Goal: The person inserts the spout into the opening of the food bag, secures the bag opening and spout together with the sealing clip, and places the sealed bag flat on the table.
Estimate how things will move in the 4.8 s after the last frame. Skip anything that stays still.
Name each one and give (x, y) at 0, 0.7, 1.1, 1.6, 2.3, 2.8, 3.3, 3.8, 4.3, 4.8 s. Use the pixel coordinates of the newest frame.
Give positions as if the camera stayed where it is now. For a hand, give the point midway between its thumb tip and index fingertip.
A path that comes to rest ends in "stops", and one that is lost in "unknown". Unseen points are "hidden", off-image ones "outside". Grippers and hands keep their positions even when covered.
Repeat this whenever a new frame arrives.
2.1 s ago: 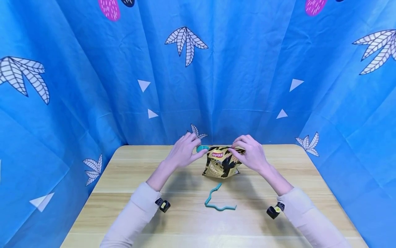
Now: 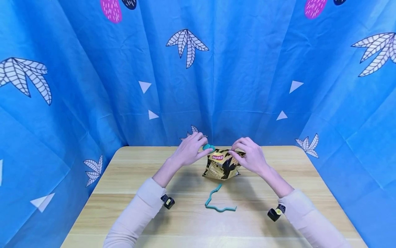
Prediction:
left hand: (206, 149) (207, 148) (206, 148) (206, 151) (208, 151) (208, 152) (206, 152) (205, 151) (202, 152) (200, 163)

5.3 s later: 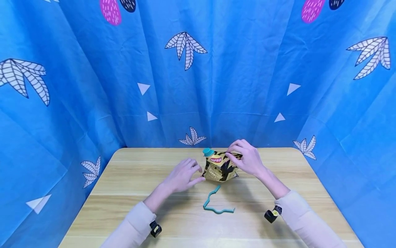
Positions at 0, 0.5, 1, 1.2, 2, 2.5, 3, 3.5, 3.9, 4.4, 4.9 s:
left hand: (200, 177) (201, 185) (203, 193) (204, 197) (210, 209) (206, 210) (204, 211) (203, 211) (203, 211) (202, 210) (199, 207)

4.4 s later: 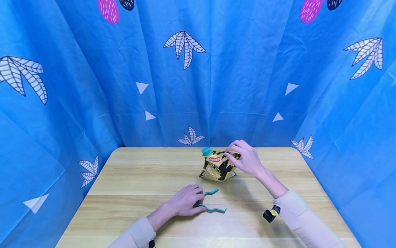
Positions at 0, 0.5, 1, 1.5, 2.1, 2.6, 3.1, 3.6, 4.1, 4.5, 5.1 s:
teal sealing clip: (208, 203) (205, 199) (200, 193) (197, 184) (195, 178) (198, 173) (199, 169) (201, 165) (204, 161) (205, 160) (208, 158)
left hand: (200, 209) (197, 206) (192, 200) (189, 192) (188, 186) (190, 181) (192, 177) (194, 174) (195, 170) (197, 169) (200, 166)

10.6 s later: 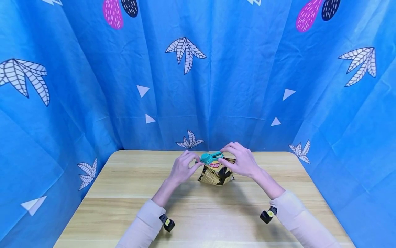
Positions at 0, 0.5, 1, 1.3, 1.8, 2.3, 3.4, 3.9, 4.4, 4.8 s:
left hand: (199, 163) (199, 163) (200, 162) (200, 162) (204, 162) (205, 161) stops

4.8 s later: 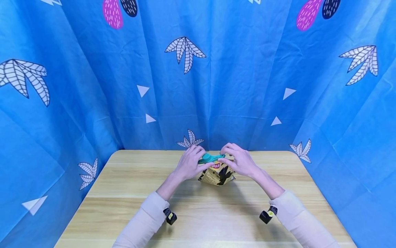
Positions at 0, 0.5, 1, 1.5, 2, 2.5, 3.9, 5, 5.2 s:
teal capped spout: (207, 158) (207, 158) (208, 158) (208, 158) (205, 158) (204, 159) (200, 160) stops
teal sealing clip: (211, 159) (211, 159) (211, 159) (211, 160) (210, 160) (208, 161) (205, 161) stops
left hand: (208, 161) (208, 162) (209, 161) (209, 161) (206, 161) (205, 162) (201, 164) (197, 165) (196, 165)
right hand: (217, 159) (217, 159) (218, 160) (219, 159) (222, 159) (226, 161) (236, 164) stops

